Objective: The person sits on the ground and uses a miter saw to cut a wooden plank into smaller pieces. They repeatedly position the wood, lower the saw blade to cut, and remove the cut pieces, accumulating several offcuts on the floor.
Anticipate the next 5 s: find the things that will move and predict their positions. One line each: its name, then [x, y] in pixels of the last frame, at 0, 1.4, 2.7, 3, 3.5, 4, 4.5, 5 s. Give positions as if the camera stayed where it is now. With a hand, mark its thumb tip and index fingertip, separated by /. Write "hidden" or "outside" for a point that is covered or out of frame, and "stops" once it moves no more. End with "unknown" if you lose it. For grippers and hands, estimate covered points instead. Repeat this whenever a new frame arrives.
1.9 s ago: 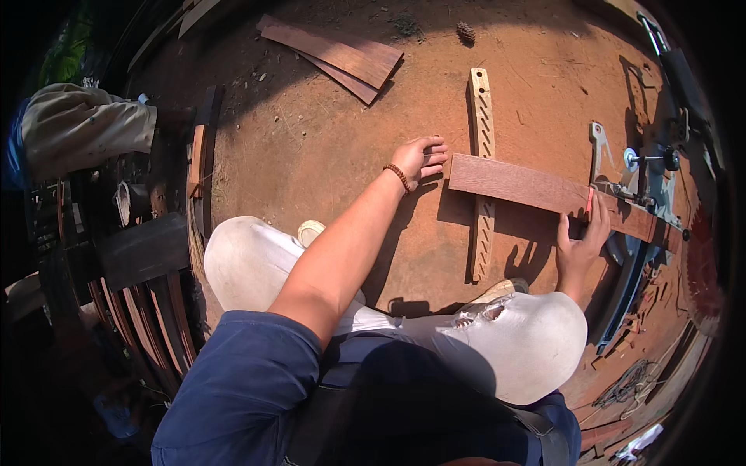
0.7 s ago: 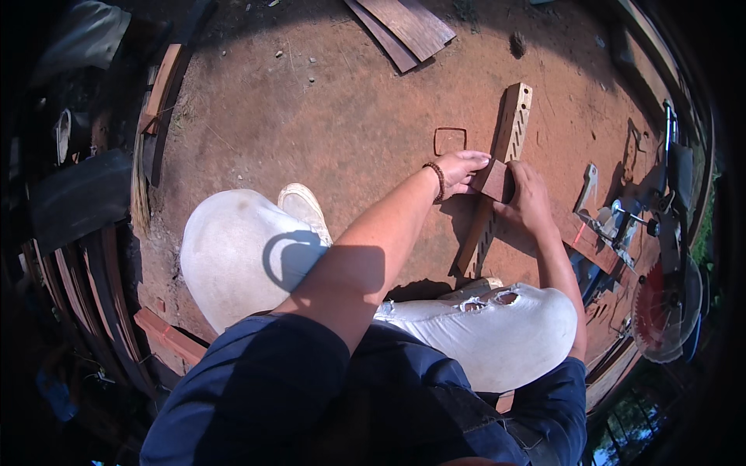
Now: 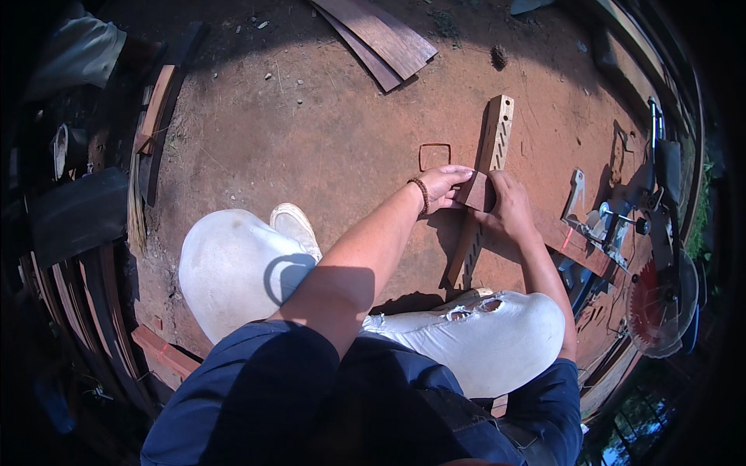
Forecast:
reddish plank with red band: [545, 230] [566, 240] [582, 247] [582, 247] [582, 247] [560, 233] [557, 231] [554, 231]
long reddish-brown plank: [379, 29] [379, 29] outside [498, 10] [496, 144] [452, 167] [464, 172] [469, 162]
left hand: [469, 173]/[474, 173] [430, 151]/[435, 149] [346, 8]/outside outside [493, 120]/[500, 129] [457, 150]/[452, 152] [462, 156]/[460, 151] [472, 163]/[463, 146]
right hand: [480, 212]/[490, 175] [496, 211]/[523, 163] [526, 171]/[548, 132] [543, 81]/[558, 48] [500, 130]/[495, 118] [489, 216]/[503, 170] [489, 213]/[501, 185] [486, 214]/[498, 185]

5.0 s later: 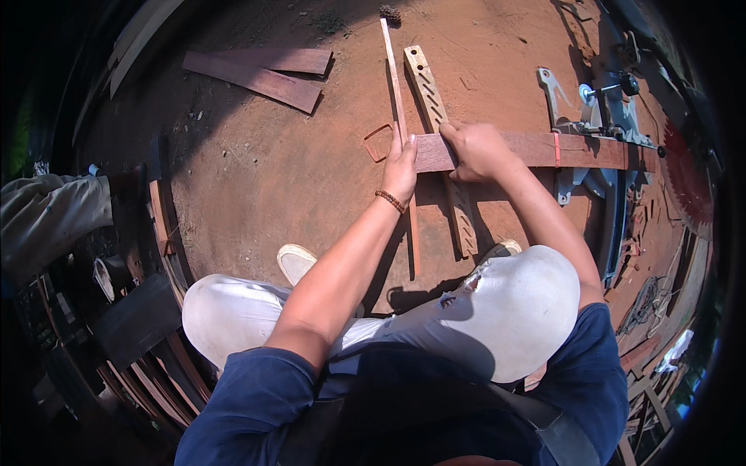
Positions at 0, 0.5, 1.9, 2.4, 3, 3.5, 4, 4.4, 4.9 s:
reddish plank with red band: [536, 150] [586, 156] hidden hidden hidden hidden hidden hidden hidden
long reddish-brown plank: [403, 137] [485, 42] [547, 154] [524, 150] [526, 150] [530, 149] [539, 156] [538, 149] [529, 151]
left hand: [411, 135]/[401, 123] [443, 136]/[434, 67] [508, 173]/[523, 132] [517, 171]/[526, 134] [525, 173]/[532, 140] [528, 171]/[534, 140] [529, 177]/[532, 142] [520, 172]/[516, 125] [493, 101]/[476, 92]
right hand: [456, 174]/[452, 138] [525, 116]/[506, 99] [580, 187]/[572, 185] [586, 160]/[580, 166] [592, 162]/[587, 166] [593, 163]/[588, 166] [590, 168]/[584, 172] [581, 175]/[573, 182] [554, 198]/[550, 202]

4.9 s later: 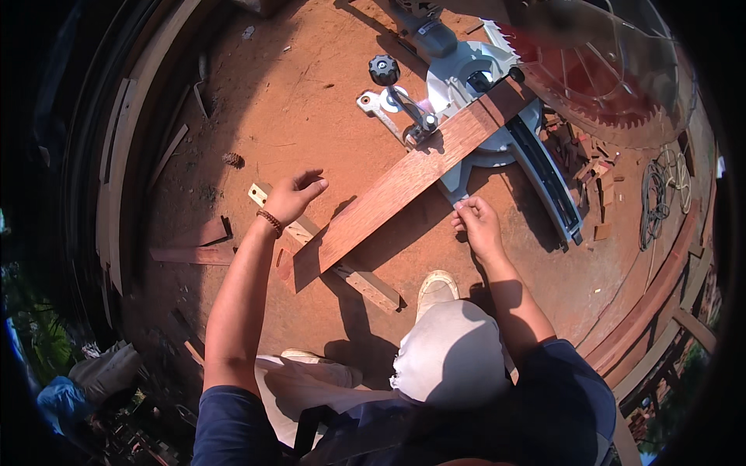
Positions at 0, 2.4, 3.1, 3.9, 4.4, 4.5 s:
long reddish-brown plank: [408, 178] [425, 160] [423, 164] [402, 180] [379, 196] [375, 196]
miter saw with red blade and blue handle: [594, 64] [563, 20] [560, 61] [567, 14] stops
left hand: [327, 181]/[322, 172] [388, 185]/[383, 184] [390, 184]/[385, 181] [263, 264]/[272, 266] [285, 256]/[295, 249] [290, 254]/[298, 248]

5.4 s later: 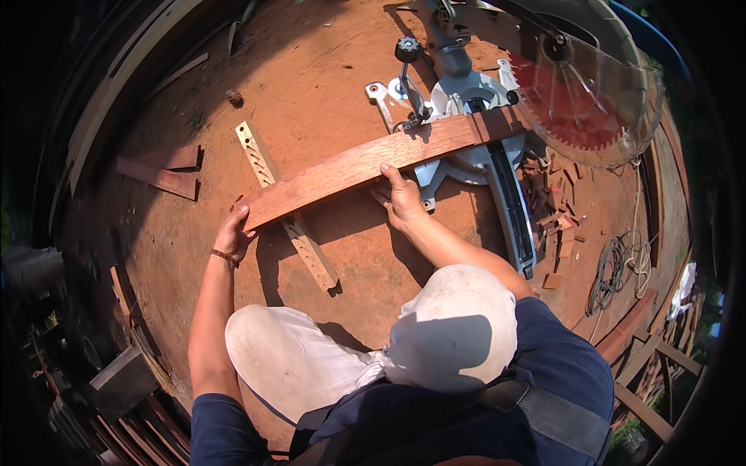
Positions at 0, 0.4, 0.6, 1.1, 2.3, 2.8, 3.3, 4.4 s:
miter saw with red blade and blue handle: [574, 76] [574, 76] [574, 76] [574, 76] [574, 76] [568, 90] [555, 114] [551, 117]
left hand: [245, 206]/[249, 202] [256, 202]/[260, 196] [254, 202]/[259, 198] [266, 197]/[271, 192] [274, 193]/[281, 192] stops
right hand: [384, 165]/[379, 171] [397, 159]/[393, 165] [392, 160]/[386, 165] [398, 158]/[391, 160] [652, 166]/[641, 108] [669, 93]/[660, 79] [641, 152]/[639, 131] [634, 159]/[631, 136]

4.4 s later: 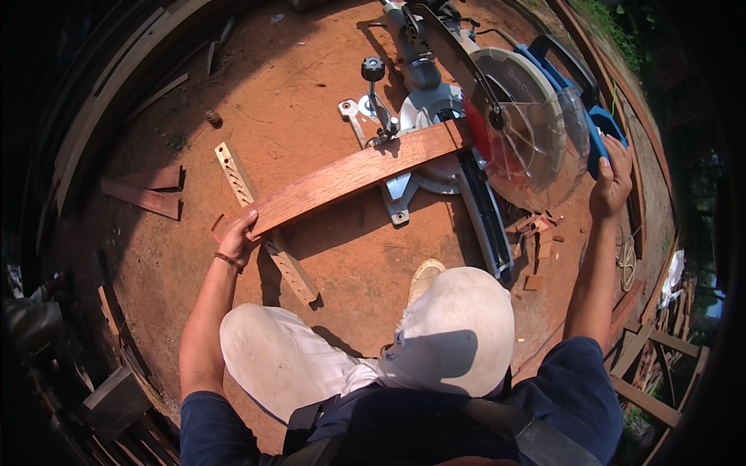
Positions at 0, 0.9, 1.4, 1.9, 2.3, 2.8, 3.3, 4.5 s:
long reddish-brown plank: [365, 169] [363, 170] [357, 169] [355, 169] [353, 170] [351, 168] [349, 167] [365, 171]
pale slotted wooden beam: [270, 239] [270, 239] [270, 239] [270, 239] [270, 239] [256, 205] stops
miter saw with red blade and blue handle: [521, 122] [520, 124] [525, 114] [537, 108] [536, 104] [540, 93] [544, 92] [529, 114]
left hand: [253, 212]/[260, 207] [256, 209]/[264, 211] [263, 206]/[272, 208] [273, 189]/[284, 193] [272, 182]/[286, 189] [266, 185]/[274, 192] [283, 226]/[265, 184] [276, 233]/[261, 181]
right hand: [602, 157]/[600, 135] [602, 157]/[600, 136] [606, 147]/[603, 128] [617, 135]/[613, 122] [621, 131]/[618, 120] [626, 123]/[622, 114] [628, 120]/[624, 110] [618, 136]/[617, 118]

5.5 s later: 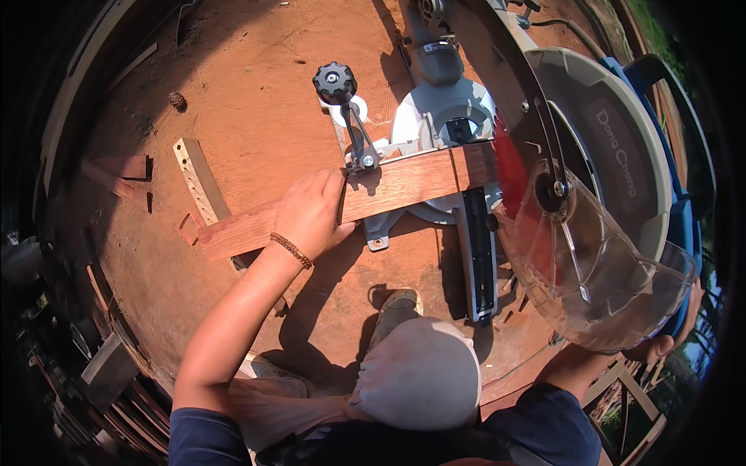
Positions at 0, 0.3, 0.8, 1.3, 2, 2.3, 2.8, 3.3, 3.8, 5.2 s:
long reddish-brown plank: [359, 196] [363, 195] [357, 195] [351, 186] [353, 188] [360, 186] [350, 180] [365, 157] [345, 178] [342, 179]
miter saw with red blade and blue handle: [589, 186] [574, 195] [559, 188] [559, 169] [550, 171] [553, 173] [582, 140] [613, 124] [578, 127] [534, 115]
left hand: [347, 222]/[340, 176] [345, 224]/[336, 177] [346, 220]/[338, 175] [357, 210]/[332, 164] [319, 201]/[309, 194] [323, 198]/[312, 192] [349, 190]/[341, 169] [363, 182]/[349, 144] [335, 214]/[321, 167] [363, 87]/[361, 91]
right hand: [660, 338]/[684, 282] [649, 345]/[675, 298] [630, 331]/[649, 291] [630, 314]/[650, 273] [627, 318]/[645, 280] [629, 314]/[645, 275] [656, 283]/[666, 249] [672, 255]/[675, 232] [672, 274]/[684, 237] [394, 266]/[394, 253]

